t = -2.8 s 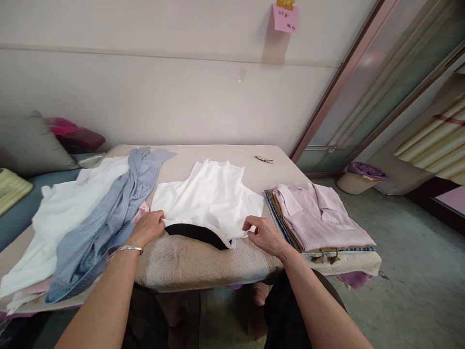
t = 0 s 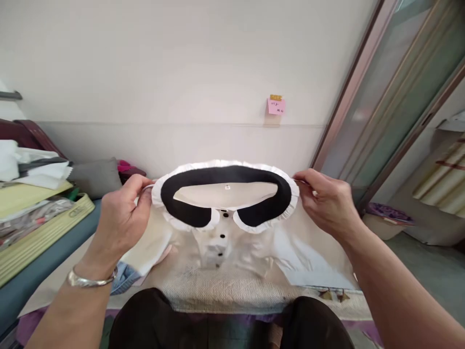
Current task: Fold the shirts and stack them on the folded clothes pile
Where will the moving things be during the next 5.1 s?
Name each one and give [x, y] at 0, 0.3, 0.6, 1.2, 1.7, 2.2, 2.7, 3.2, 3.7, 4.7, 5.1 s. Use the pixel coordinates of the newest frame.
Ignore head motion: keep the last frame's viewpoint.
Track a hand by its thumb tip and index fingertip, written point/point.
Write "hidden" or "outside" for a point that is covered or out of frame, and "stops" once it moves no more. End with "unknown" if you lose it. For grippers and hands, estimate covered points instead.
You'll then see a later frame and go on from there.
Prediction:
white blouse with black collar: [224, 238] [230, 246] [231, 173] [222, 233] [222, 239] [221, 239] [223, 234] [226, 234] [227, 234] [224, 235] [225, 231]
left hand: [154, 187]/[157, 186] [179, 173]/[179, 177] [179, 153]/[179, 154] [184, 263]/[190, 265] [199, 228]/[199, 229] [197, 201]/[195, 202] [213, 200]/[213, 199] [217, 196]/[218, 195] [236, 199]/[237, 198] [241, 202]/[243, 203] [223, 228]/[224, 220]
right hand: [296, 183]/[291, 184] [275, 169]/[271, 169] [289, 140]/[284, 140] [272, 259]/[266, 258] [263, 233]/[265, 232] [263, 230]/[267, 231] [262, 230]/[265, 234] [264, 232]/[266, 235] [269, 233]/[270, 232] [274, 233]/[271, 234] [243, 237]/[244, 227]

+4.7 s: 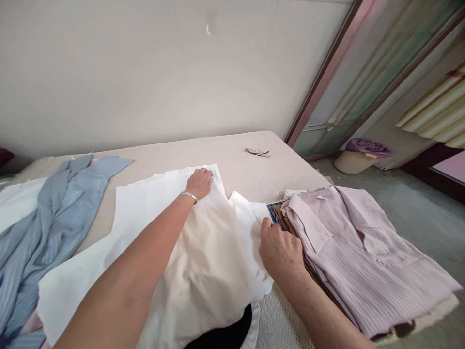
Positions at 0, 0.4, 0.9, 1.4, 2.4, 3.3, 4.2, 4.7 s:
white blouse with black collar: [185, 252] [183, 253] [176, 263] [175, 252] [176, 244] [175, 239] [172, 256] [176, 260]
left hand: [210, 177]/[214, 176] [178, 246]/[181, 225] outside [153, 344]/outside [151, 294]/[135, 261] [143, 306]/[150, 277] outside/[171, 334] outside/[200, 317]
right hand: [273, 232]/[268, 231] [220, 256]/[220, 232] outside [238, 297]/[242, 302] [216, 248]/[221, 244] [221, 264]/[223, 260] [244, 300]/[228, 295] [229, 340]/[241, 314]

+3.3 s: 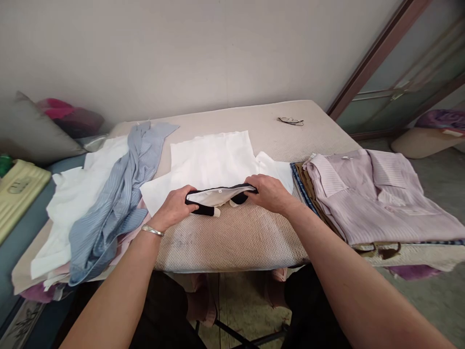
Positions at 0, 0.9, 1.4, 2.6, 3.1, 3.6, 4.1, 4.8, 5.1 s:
white blouse with black collar: [217, 172] [215, 180] [218, 182] [215, 185] [215, 189] [204, 200] [187, 190] [214, 191] [206, 195]
left hand: [198, 204]/[200, 192] [218, 238]/[215, 217] [236, 232]/[232, 214] [241, 237]/[236, 212] [199, 223]/[194, 209] [154, 223]/[161, 219] [168, 211]/[169, 210] [209, 232]/[213, 218] [184, 220]/[192, 220]
right hand: [247, 191]/[248, 190] [261, 211]/[250, 208] [249, 226]/[258, 219] [253, 196]/[248, 196] [248, 196]/[246, 197] [179, 171]/[183, 170] unknown

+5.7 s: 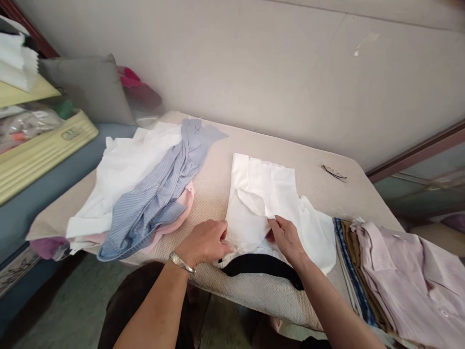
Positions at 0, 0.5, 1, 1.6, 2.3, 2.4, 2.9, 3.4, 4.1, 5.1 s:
white blouse with black collar: [265, 213] [267, 212] [263, 223] [257, 221] [273, 219] [274, 218] [278, 226] [283, 222] [268, 220] [268, 220]
left hand: [228, 246]/[224, 241] [223, 252]/[227, 249] [223, 254]/[227, 253] [218, 234]/[225, 237] [216, 217]/[222, 218] [217, 215]/[222, 216] [286, 192]/[288, 193] [301, 180]/[292, 176] [281, 172]/[279, 171] [247, 212]/[238, 210]
right hand: [269, 218]/[273, 229] [277, 221]/[278, 234] [248, 193]/[250, 186] [225, 161]/[231, 156] [223, 250]/[227, 222] [248, 249]/[249, 226] [340, 261]/[339, 267] [328, 254]/[322, 240] [278, 265]/[272, 246] [293, 264]/[296, 254]

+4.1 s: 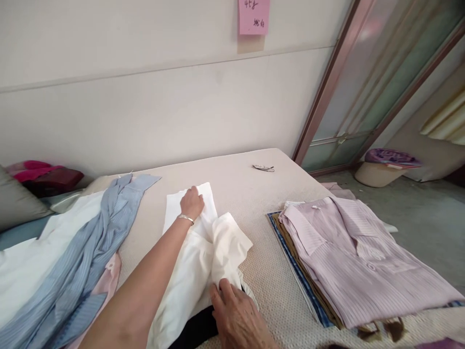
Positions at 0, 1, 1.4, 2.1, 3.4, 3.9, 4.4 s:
white blouse with black collar: [201, 260] [193, 264] [193, 264] [194, 261] [199, 260] [186, 262] [193, 258]
left hand: [205, 199]/[204, 198] [167, 269]/[163, 268] [171, 264]/[166, 257] [176, 264]/[169, 256] [175, 267]/[172, 261] [175, 270]/[173, 262] [173, 272]/[172, 262]
right hand: [221, 313]/[209, 292] [229, 305]/[228, 291] [237, 282]/[243, 289] [239, 289]/[250, 303] [212, 203]/[216, 203] unknown

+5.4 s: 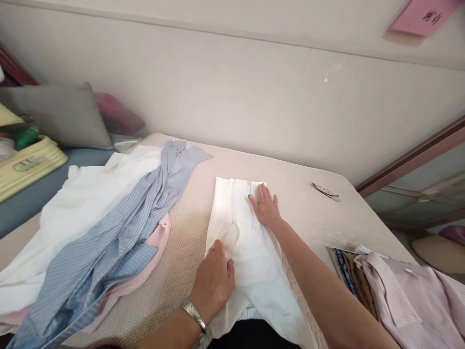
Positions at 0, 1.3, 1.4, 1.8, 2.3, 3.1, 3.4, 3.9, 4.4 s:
white blouse with black collar: [246, 250] [250, 257] [252, 260] [249, 257] stops
left hand: [227, 261]/[225, 254] [250, 272]/[250, 244] [247, 263]/[246, 237] [244, 271]/[243, 244] [244, 271]/[245, 243] [225, 240]/[222, 229] [211, 240]/[205, 246] [248, 272]/[247, 244] [252, 279]/[251, 248]
right hand: [248, 196]/[256, 186] [278, 272]/[281, 255] [300, 260]/[297, 261] [290, 291]/[301, 303] [294, 291]/[307, 308] [284, 257]/[286, 264] [282, 259]/[285, 264] [258, 273]/[262, 246] [256, 273]/[261, 241]

